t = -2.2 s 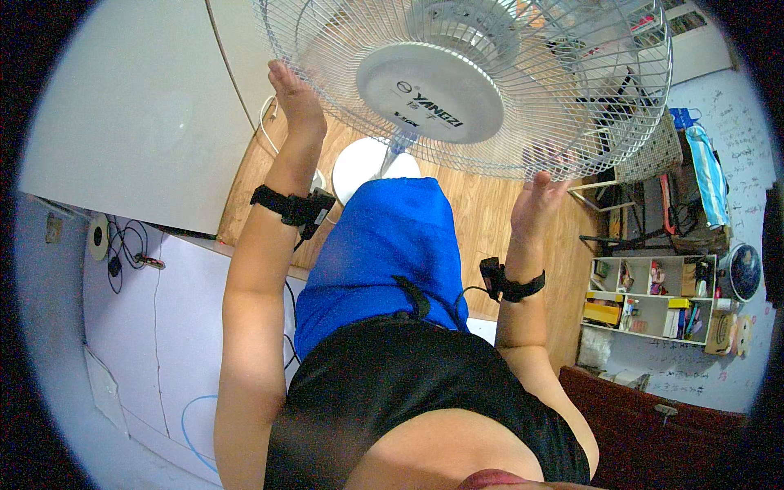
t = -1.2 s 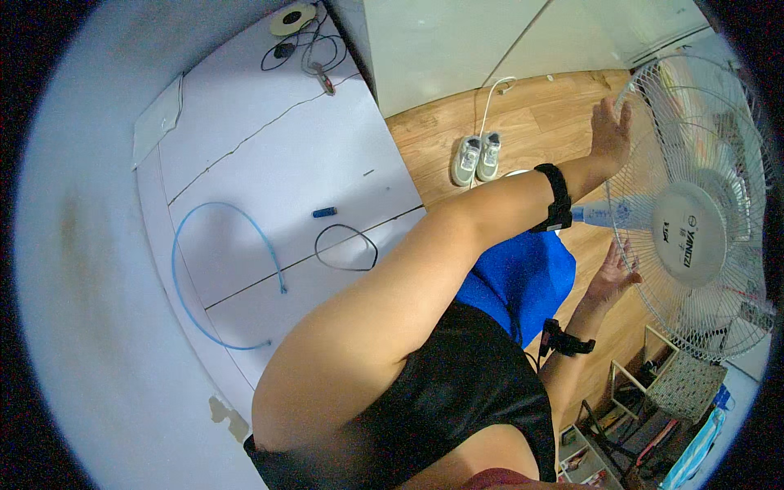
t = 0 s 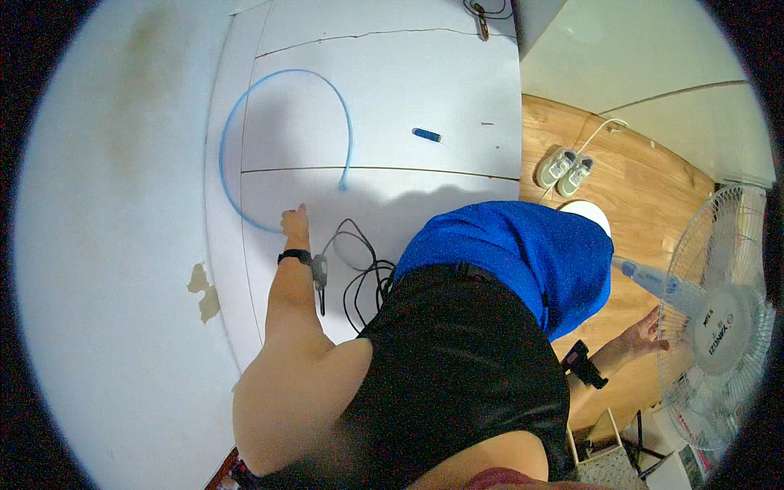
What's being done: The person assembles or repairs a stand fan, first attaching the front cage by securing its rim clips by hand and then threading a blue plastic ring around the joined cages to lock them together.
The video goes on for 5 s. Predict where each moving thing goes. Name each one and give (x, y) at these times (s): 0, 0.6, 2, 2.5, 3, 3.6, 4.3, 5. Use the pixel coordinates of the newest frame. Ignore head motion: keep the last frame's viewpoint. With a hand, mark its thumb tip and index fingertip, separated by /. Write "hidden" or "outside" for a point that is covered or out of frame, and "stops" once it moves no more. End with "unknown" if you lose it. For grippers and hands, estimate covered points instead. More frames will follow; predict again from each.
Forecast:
blue plastic ring: (235, 108) (230, 105) hidden hidden (637, 440) outside (622, 454) (615, 401)
white stand fan with wire cage: (728, 328) (725, 330) (726, 332) (715, 317) (718, 318) stops
left hand: (304, 204)/(293, 208) (276, 146)/(267, 142) unknown
right hand: (666, 343)/(667, 324) (663, 346)/(663, 325) (661, 314)/(663, 316) (653, 313)/(657, 314) (648, 310)/(655, 306) (612, 457)/(633, 434) outside/(640, 486) outside

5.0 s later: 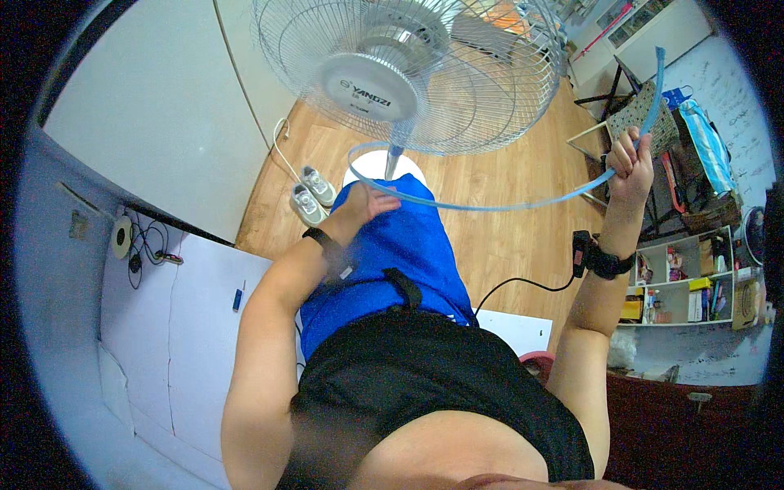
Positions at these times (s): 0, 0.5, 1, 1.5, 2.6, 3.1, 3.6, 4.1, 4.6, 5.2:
blue plastic ring: (490, 208) (449, 201) (371, 133) (411, 160) (395, 138) (391, 138) (388, 135) (386, 130) stops
left hand: (375, 178)/(384, 184) (310, 151)/(311, 151) (290, 95)/(295, 91) (292, 81)/(300, 72) (268, 79)/(282, 67) (275, 72)/(288, 60) (275, 70)/(286, 59) (270, 67)/(283, 58) (266, 69)/(284, 59) (268, 75)/(285, 64)
right hand: (647, 132)/(636, 136) (614, 153)/(600, 159) (590, 151)/(571, 144) (577, 118)/(567, 112) (577, 100)/(567, 92) (583, 103)/(573, 97) (587, 109)/(578, 104) stops

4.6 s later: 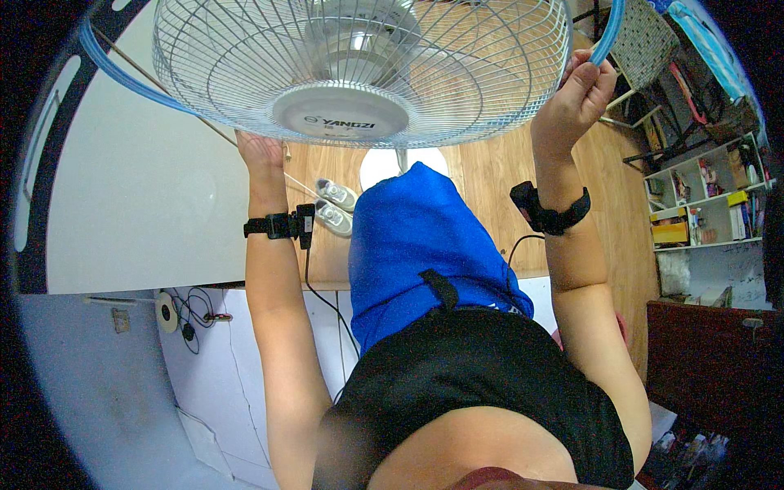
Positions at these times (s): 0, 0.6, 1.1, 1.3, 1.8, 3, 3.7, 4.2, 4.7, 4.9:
white stand fan with wire cage: (345, 98) (347, 99) (343, 99) (343, 99) (345, 98) (344, 95) (370, 80) (377, 76) (373, 75) (368, 76)
left hand: (237, 115)/(250, 97) (242, 119)/(255, 100) (242, 117)/(258, 98) (244, 116)/(260, 98) (243, 118)/(256, 100) (241, 119)/(255, 99) (243, 114)/(254, 97) (234, 109)/(247, 92) (210, 97)/(223, 83) (196, 90)/(211, 72)
right hand: (592, 65)/(575, 57) (590, 62)/(576, 56) (592, 63)/(575, 56) (593, 64)/(576, 57) (592, 62)/(578, 56) (594, 61)/(577, 56) (568, 43)/(557, 41) (564, 45)/(550, 27) (565, 50)/(548, 35) (559, 53)/(546, 37)

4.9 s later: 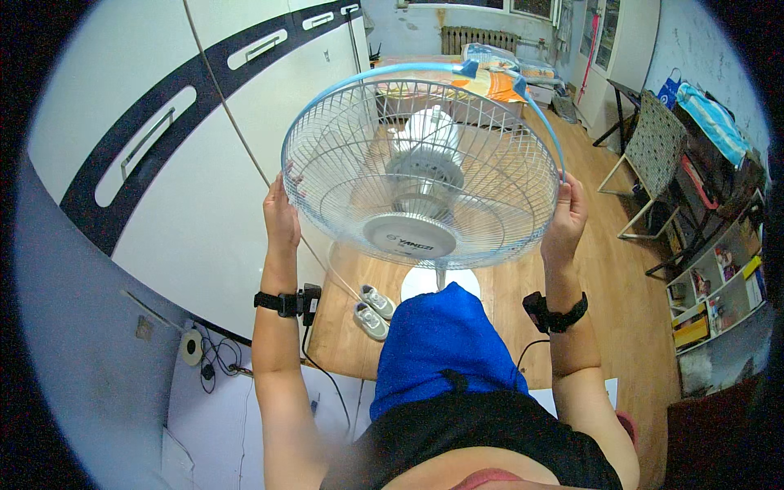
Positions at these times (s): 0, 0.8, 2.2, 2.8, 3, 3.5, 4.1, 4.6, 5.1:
blue plastic ring: (414, 260) (423, 258) (432, 256) (435, 253) (437, 254) (440, 255) (440, 256) (437, 257) (437, 262)
white stand fan with wire cage: (416, 202) (431, 201) (436, 196) (438, 194) (440, 195) (442, 196) (442, 197) (436, 197) (427, 201)
left hand: (280, 177)/(293, 166) (305, 117)/(314, 107) (418, 95)/(419, 83) (432, 84)/(428, 80) (435, 87)/(431, 79) (444, 90)/(440, 81) (442, 89)/(427, 82) (449, 92)/(436, 85) (445, 96)/(438, 89)
right hand: (565, 185)/(556, 171) (552, 191)/(548, 175) (541, 168)/(534, 150) (530, 134)/(518, 119) (525, 127)/(513, 112) (518, 117)/(505, 105) (508, 108)/(491, 97) (492, 99)/(474, 83) (498, 111)/(463, 81)

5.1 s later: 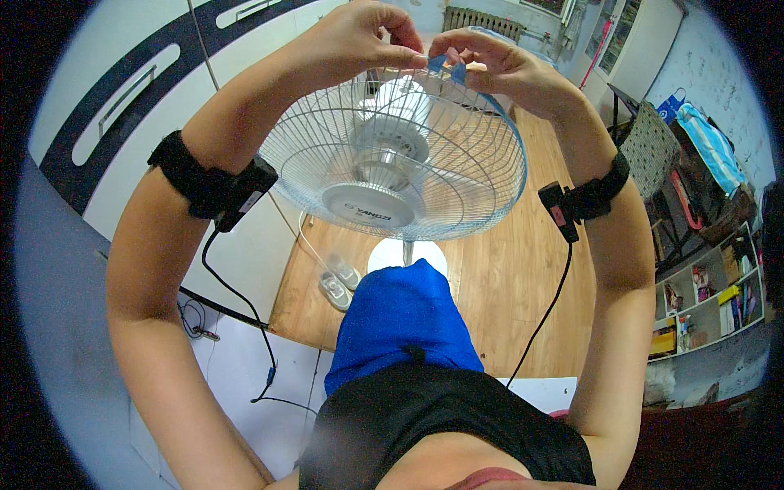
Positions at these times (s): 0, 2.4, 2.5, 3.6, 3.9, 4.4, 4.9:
blue plastic ring: (386, 234) (344, 234) (346, 234) (355, 222) (357, 223) (358, 224) (373, 216)
white stand fan with wire cage: (382, 169) (357, 174) (360, 174) (361, 167) (363, 168) (365, 168) (383, 167)
left hand: (414, 63)/(410, 56) (234, 316)/(233, 314) (229, 304)/(228, 302) (417, 72)/(418, 65) (416, 75)/(420, 61) (409, 78)/(414, 60) (403, 78)/(408, 65)
right hand: (469, 83)/(437, 49) (448, 101)/(415, 62) (447, 103)/(416, 62) (465, 118)/(438, 77) (464, 117)/(438, 77) (457, 117)/(432, 76) (455, 118)/(430, 81)

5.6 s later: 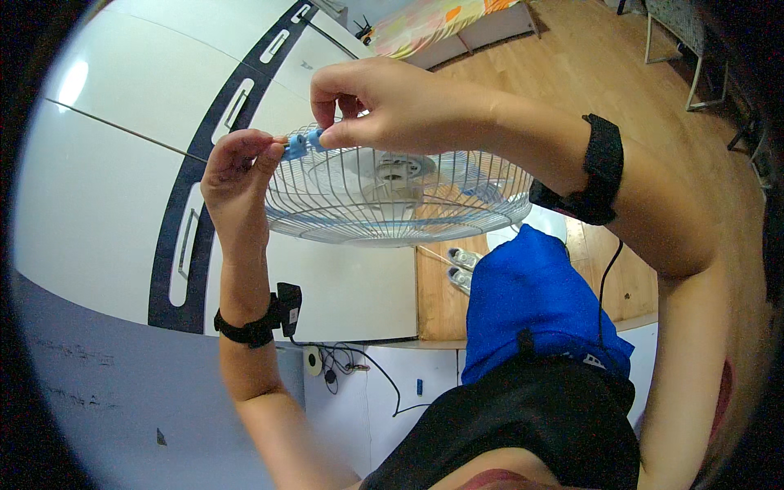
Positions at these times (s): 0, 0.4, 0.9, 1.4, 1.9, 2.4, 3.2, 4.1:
white stand fan with wire cage: (392, 194) (389, 194) (385, 196) (385, 197) (378, 198) (384, 196) (376, 190) (387, 182)
small metal screw: (285, 142) (290, 135) (285, 127) (305, 127) (304, 119) (310, 77) (343, 43) (326, 102)
left hand: (277, 149)/(265, 135) (280, 144)/(266, 128) (279, 134)/(257, 114) (294, 127)/(280, 113) (302, 124)/(288, 110) (341, 128)/(325, 103) (336, 91)/(337, 79) (318, 118)/(314, 103)
right hand: (323, 146)/(333, 126) (319, 143)/(318, 118) (323, 148)/(323, 117) (319, 138)/(325, 122) (311, 122)/(325, 119) (329, 80)/(330, 83) (348, 39)/(357, 43) (343, 94)/(341, 92)

